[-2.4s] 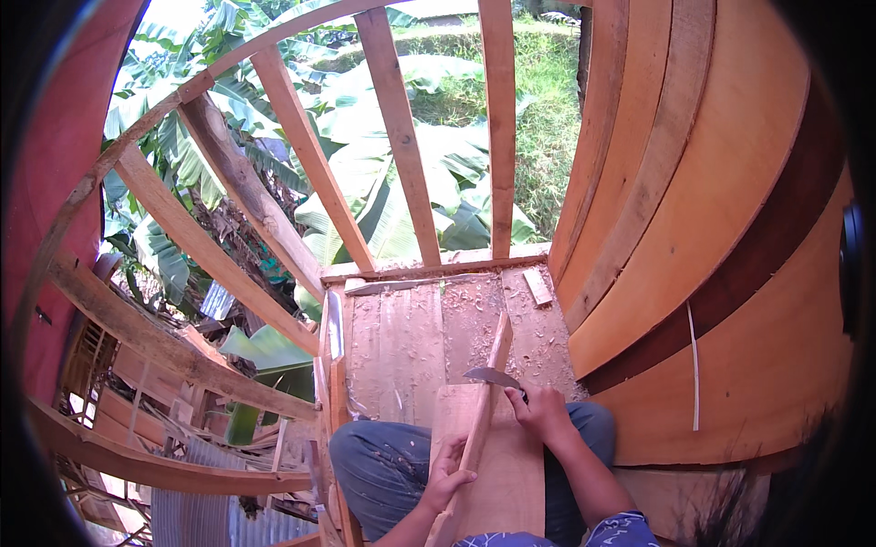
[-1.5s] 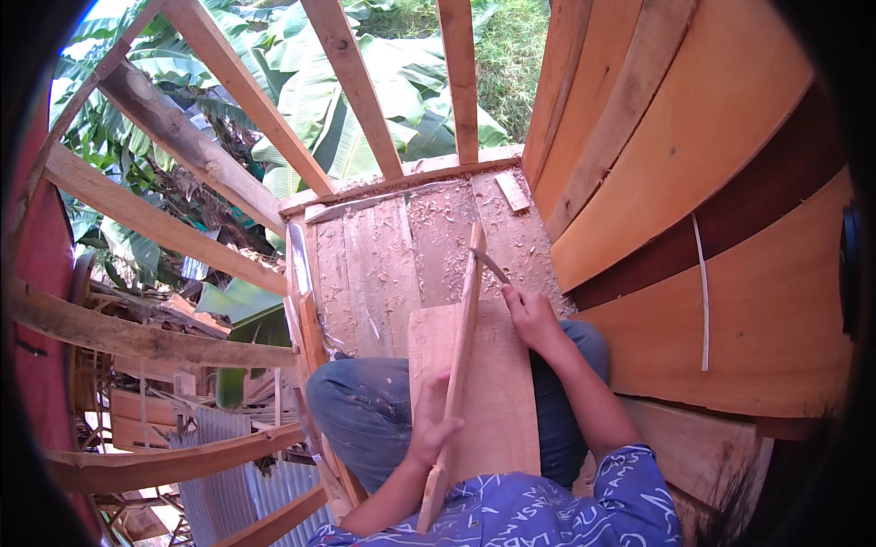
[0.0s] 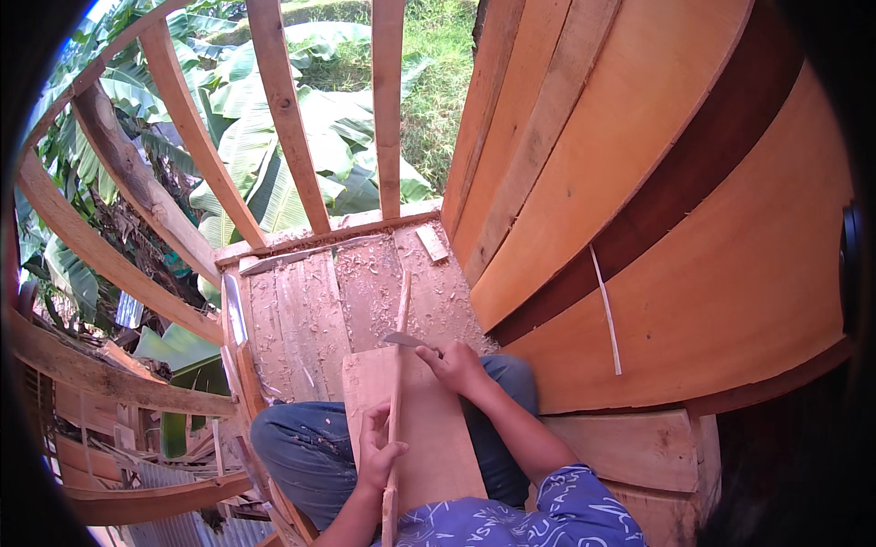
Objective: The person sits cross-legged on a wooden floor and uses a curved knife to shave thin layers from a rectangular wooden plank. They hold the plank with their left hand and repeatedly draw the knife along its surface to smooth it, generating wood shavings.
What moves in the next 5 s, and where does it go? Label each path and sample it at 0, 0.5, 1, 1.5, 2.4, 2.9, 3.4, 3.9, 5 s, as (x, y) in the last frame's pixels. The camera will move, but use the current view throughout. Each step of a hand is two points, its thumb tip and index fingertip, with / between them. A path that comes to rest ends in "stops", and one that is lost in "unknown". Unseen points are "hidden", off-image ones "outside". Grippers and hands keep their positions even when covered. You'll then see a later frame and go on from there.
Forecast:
curved knife with dark handle: (411, 342) (403, 342) (394, 382) (397, 387) (398, 378) (417, 335) stops
right hand: (410, 361)/(420, 363) (407, 362)/(416, 362) (403, 369)/(412, 366) (405, 383)/(418, 376) (406, 361)/(417, 358) (420, 350)/(430, 360) (415, 358)/(431, 360) (412, 360)/(428, 363) (408, 358)/(418, 361)

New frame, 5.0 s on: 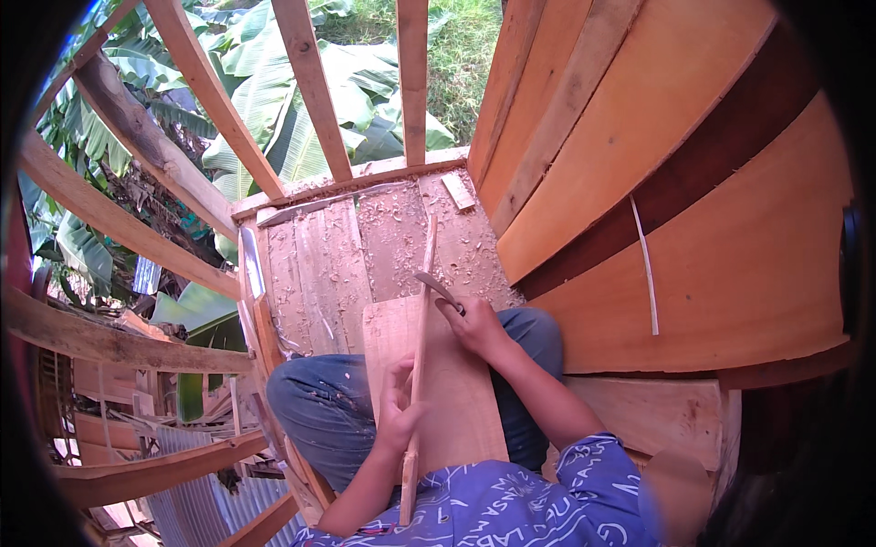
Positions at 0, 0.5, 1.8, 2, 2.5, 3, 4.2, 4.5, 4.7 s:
curved knife with dark handle: (439, 289) (415, 317) (443, 316) (446, 300) (449, 316) (456, 310) (472, 301) (488, 290) (498, 296)
long narrow notched wooden plank: (419, 358) (411, 361) (429, 358) (433, 359) stops
left hand: (428, 408)/(412, 360) (418, 408)/(403, 360) (442, 410)/(424, 365) (443, 411)/(426, 364) (446, 411)/(429, 367) (443, 409)/(427, 366) (454, 412)/(433, 371) (464, 403)/(432, 358) (454, 410)/(423, 352)
right hand: (434, 308)/(444, 311) (427, 316)/(440, 317) (450, 308)/(457, 307) (451, 311)/(460, 316) (453, 330)/(464, 342) (457, 317)/(488, 318) (457, 324)/(468, 324) (452, 334)/(450, 328) (454, 339)/(451, 331)

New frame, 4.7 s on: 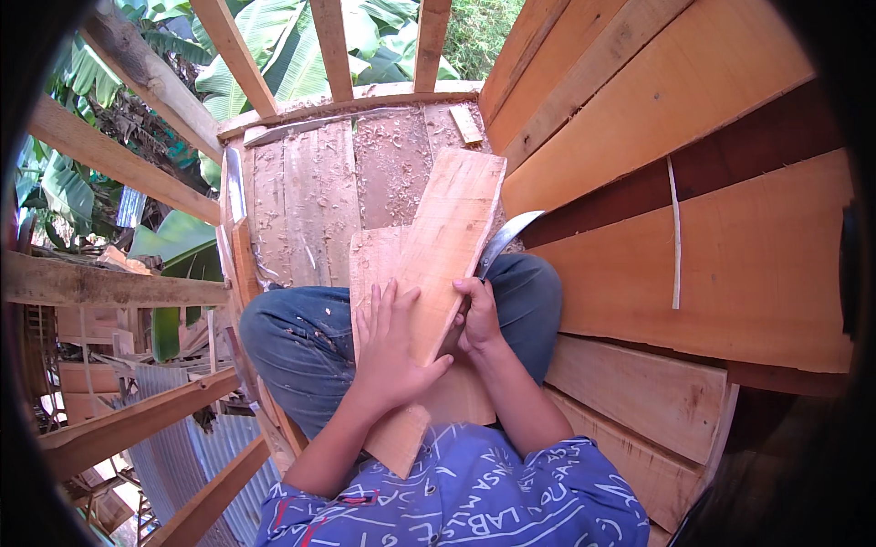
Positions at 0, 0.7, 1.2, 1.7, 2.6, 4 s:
curved knife with dark handle: (504, 238) (480, 277) (463, 304) (536, 254) (473, 287) (476, 236)
long narrow notched wooden plank: (430, 298) (424, 304) (418, 306) (414, 308) (409, 304) (402, 317)
left hand: (443, 359)/(416, 290) (424, 364)/(419, 311) (421, 367)/(404, 309) (419, 369)/(394, 313) (415, 363)/(397, 316) (409, 378)/(398, 353)
right hand: (451, 280)/(447, 270) (486, 308)/(482, 334) (471, 316)/(505, 323) (528, 275)/(550, 296) (476, 297)/(513, 305) (478, 264)/(496, 273)

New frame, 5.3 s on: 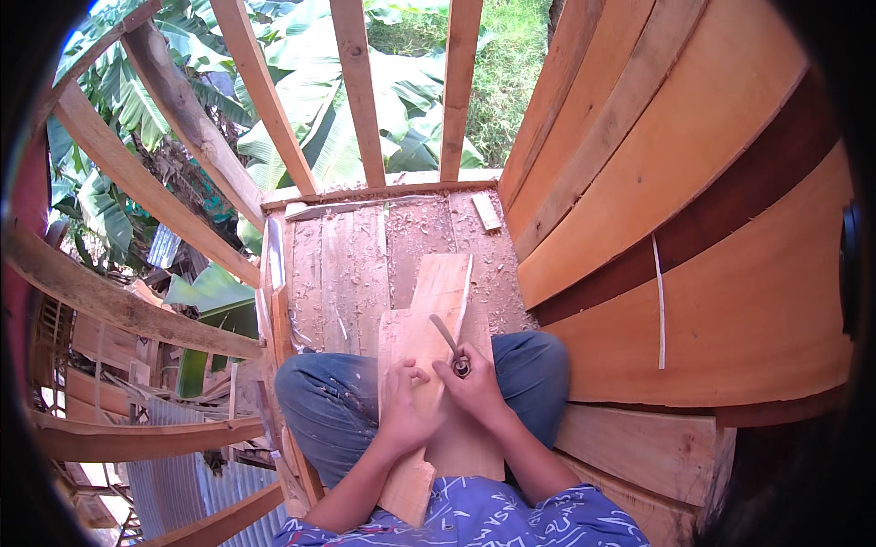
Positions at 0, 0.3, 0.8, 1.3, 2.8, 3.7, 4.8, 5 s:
curved knife with dark handle: (449, 342) (461, 351) (448, 350) (471, 378) (469, 378) (450, 369) (487, 338) (472, 358)
left hand: (447, 417)/(427, 380) (439, 418)/(423, 382) (439, 437)/(425, 383) (432, 447)/(425, 390) (434, 449)/(427, 399) stops
right hand: (438, 366)/(453, 370) (465, 368)/(477, 376) (458, 373)/(462, 382) (485, 385)/(498, 394) (474, 391)/(494, 393) (469, 372)/(486, 377) (489, 360)/(509, 371) (486, 369)/(507, 380)

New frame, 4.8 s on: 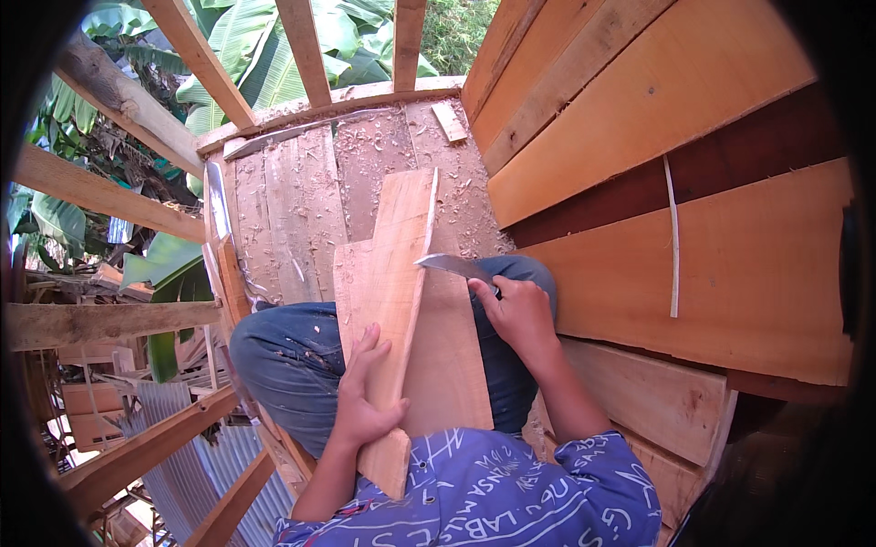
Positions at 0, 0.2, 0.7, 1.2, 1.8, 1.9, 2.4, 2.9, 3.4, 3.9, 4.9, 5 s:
curved knife with dark handle: (460, 267) (444, 291) (441, 308) (467, 276) (447, 311) (455, 290) (444, 312) (438, 325) (474, 281) (483, 263) (455, 277) (470, 255)
right hand: (464, 294)/(487, 303) (462, 305)/(485, 314) (453, 318)/(471, 322) (466, 318)/(477, 306) (469, 322)/(499, 311) (477, 306)/(509, 299) (461, 325)/(503, 320) (459, 331)/(500, 325) (479, 304)/(516, 308) (484, 291)/(521, 296) (471, 286)/(505, 297) (474, 279)/(507, 291)

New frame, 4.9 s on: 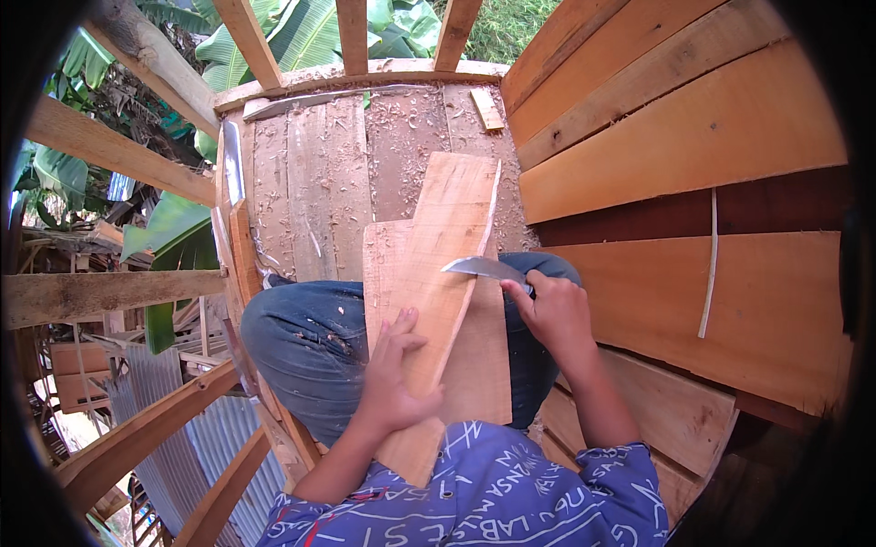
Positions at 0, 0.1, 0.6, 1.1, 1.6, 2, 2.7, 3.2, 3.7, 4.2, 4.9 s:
curved knife with dark handle: (489, 269) (506, 249) (510, 237) (471, 265) (470, 270) (487, 269) (457, 284) (481, 290) (491, 250) (457, 280) (442, 294)
left hand: (437, 385)/(422, 343) (438, 385)/(421, 342) (435, 386)/(421, 344) (435, 381)/(419, 341) (528, 465)/(531, 457) (652, 509)/(652, 502) (455, 378)/(438, 309) (436, 378)/(435, 319) (428, 375)/(429, 314) (426, 381)/(427, 321) (421, 378)/(419, 314)
right hand: (506, 280)/(535, 295) (510, 274)/(537, 288) (516, 264)/(537, 285) (471, 285)/(477, 289) (445, 309)/(446, 287) (454, 311)/(453, 294) (441, 314)/(441, 296) (490, 303)/(511, 314) (491, 274)/(511, 286) (478, 284)/(495, 293) (462, 305)/(478, 310)

